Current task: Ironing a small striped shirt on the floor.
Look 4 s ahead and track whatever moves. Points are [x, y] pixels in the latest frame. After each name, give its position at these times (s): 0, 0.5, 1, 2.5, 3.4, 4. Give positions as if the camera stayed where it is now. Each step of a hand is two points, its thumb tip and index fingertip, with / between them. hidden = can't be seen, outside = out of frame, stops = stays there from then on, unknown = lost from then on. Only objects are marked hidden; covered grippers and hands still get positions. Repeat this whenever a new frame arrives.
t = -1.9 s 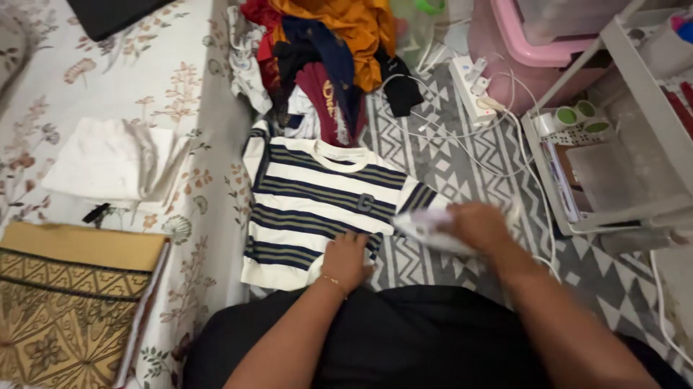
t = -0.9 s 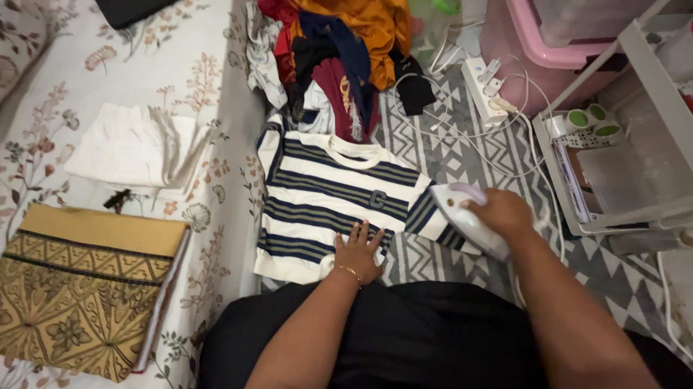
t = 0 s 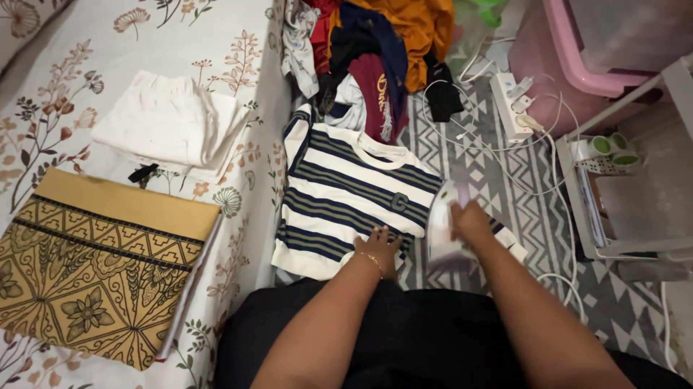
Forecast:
white and lilac clothes iron: [449, 225] [458, 217] [482, 228] [454, 214] [451, 226] [489, 258]
right hand: [452, 201]/[463, 214] [461, 193]/[471, 201] [490, 197]/[494, 215] [462, 189]/[471, 199] [455, 196]/[462, 208] [500, 234]/[513, 243]

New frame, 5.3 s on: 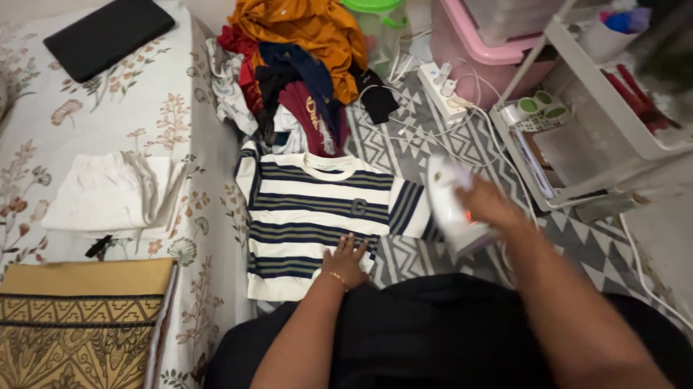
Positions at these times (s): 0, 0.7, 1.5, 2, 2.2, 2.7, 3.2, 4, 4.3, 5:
white and lilac clothes iron: [457, 207] [478, 208] [456, 203] [455, 206] [459, 196] [427, 193] [412, 190] [456, 206] [453, 203] [466, 132]
left hand: [370, 279]/[366, 240] [344, 251]/[350, 241] [352, 259]/[347, 240] stops
right hand: [462, 198]/[463, 193] [477, 198]/[465, 195] [472, 216]/[462, 216] [466, 220]/[456, 221] [471, 208]/[458, 208] [433, 201]/[424, 199] [420, 197]/[413, 196] [466, 223]/[457, 220] [459, 217]/[449, 213] [474, 141]/[481, 127]

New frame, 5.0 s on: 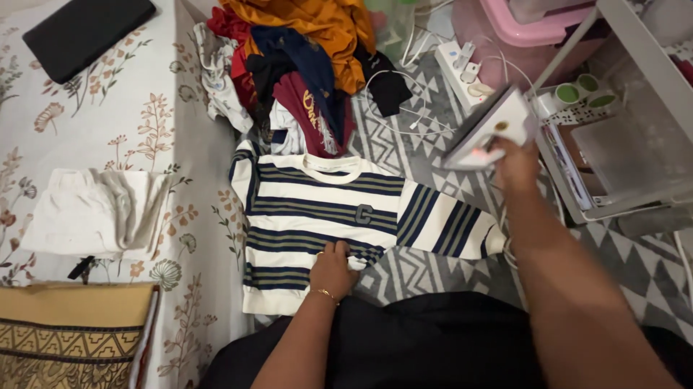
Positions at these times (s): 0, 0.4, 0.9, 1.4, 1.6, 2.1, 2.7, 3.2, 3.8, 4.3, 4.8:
small striped long-sleeve shirt: [317, 225] [317, 225] [316, 229] [320, 251] [335, 243] [323, 139] [325, 197] [326, 202] [328, 208] [324, 203] [322, 201]
white and lilac clothes iron: [491, 132] [492, 140] [503, 169] [503, 169] [503, 169] [503, 169] [503, 169] [503, 169] [469, 151] [399, 278] [398, 284]
left hand: [355, 271]/[346, 251] [355, 268]/[347, 249] [376, 263]/[370, 244] [278, 238]/[318, 218] [263, 235]/[285, 217] [249, 180]/[225, 136] [351, 251]/[347, 258] [353, 261]/[348, 263] [353, 266]/[345, 266] [345, 265]/[341, 262] [342, 266]/[334, 262]
right hand: [500, 140]/[510, 123] [489, 164]/[514, 152] [443, 254]/[437, 239] [467, 386]/[442, 363] [531, 368]/[511, 353] [560, 155]/[554, 146] [459, 212]/[471, 216] [457, 215]/[477, 202] [485, 137]/[489, 133] [400, 276]/[415, 254] [403, 289]/[412, 261]

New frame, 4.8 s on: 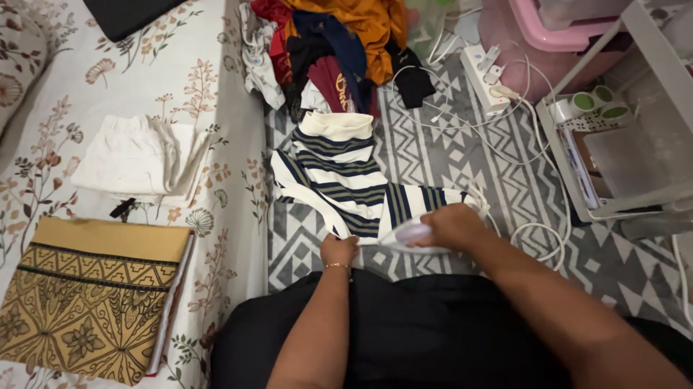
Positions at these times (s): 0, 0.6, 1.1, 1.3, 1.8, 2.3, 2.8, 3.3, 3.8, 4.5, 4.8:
white and lilac clothes iron: [422, 234] [438, 232] [394, 220] [394, 226] [445, 222] [461, 229] [408, 234] [424, 237] [467, 236] [572, 177] [566, 161]
left hand: [357, 238]/[350, 234] [355, 230]/[353, 234] [354, 231]/[351, 232] [341, 229]/[348, 231] [343, 233]/[343, 235] [340, 230]/[343, 232] [339, 232]/[341, 232] [339, 232]/[343, 232] [340, 231]/[342, 232] [349, 227]/[345, 238] [351, 223]/[347, 233]
right hand: [418, 255]/[427, 233] [436, 208]/[439, 217] [394, 187]/[400, 200] [395, 199]/[405, 212] [440, 198]/[453, 206] [456, 205]/[469, 214] [401, 201]/[408, 212] [415, 216]/[425, 215] [457, 222]/[468, 219] [580, 183]/[588, 164] [572, 167]/[584, 160]

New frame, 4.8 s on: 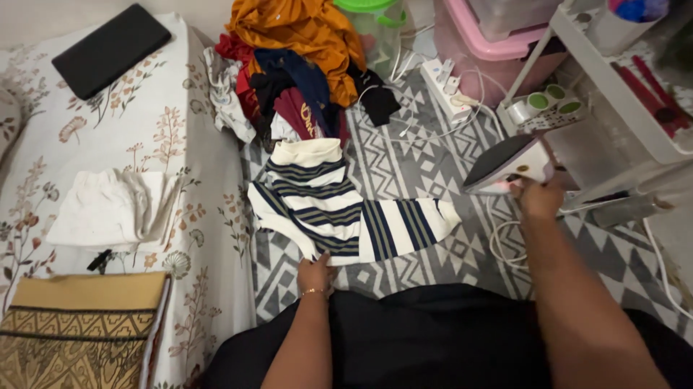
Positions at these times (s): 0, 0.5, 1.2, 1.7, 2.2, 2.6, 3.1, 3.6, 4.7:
small striped long-sleeve shirt: [316, 203] [315, 207] [341, 238] [362, 234] [402, 297] [408, 297] [359, 283] [404, 349] [363, 188]
white and lilac clothes iron: [514, 166] [502, 170] stops
left hand: [327, 252]/[324, 262] [298, 229]/[316, 214] [312, 237]/[338, 218] [325, 244]/[358, 217] [331, 262]/[358, 275] [323, 261]/[362, 274] [317, 241]/[351, 238] [394, 317]/[421, 318] [254, 136]/[254, 126]
right hand: [522, 171]/[531, 163] [511, 179]/[522, 173] [513, 181]/[554, 158] [400, 288]/[416, 253] [472, 286]/[457, 276] [489, 281]/[472, 280] outside/[344, 352] [460, 332]/[384, 263] [494, 140]/[496, 136]

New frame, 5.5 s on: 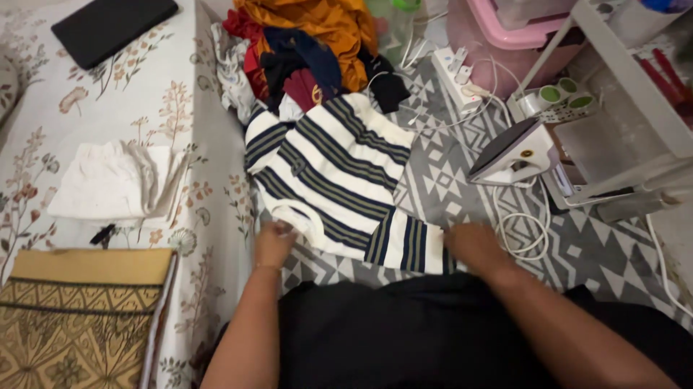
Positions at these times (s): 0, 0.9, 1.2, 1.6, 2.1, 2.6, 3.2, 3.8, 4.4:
left hand: [294, 234]/[282, 225] [320, 229]/[315, 233] [324, 236]/[313, 237] [324, 237]/[312, 234] [325, 225]/[318, 230] [312, 213]/[302, 213] [325, 234]/[314, 237] [327, 238]/[312, 234] [325, 244]/[312, 235]
right hand: [448, 240]/[458, 245] [456, 240]/[460, 246] [446, 228]/[455, 230] [455, 225]/[472, 222] [455, 226]/[468, 200] [467, 193]/[474, 168] [460, 214]/[462, 196] [408, 233]/[423, 203] [387, 240]/[399, 206]

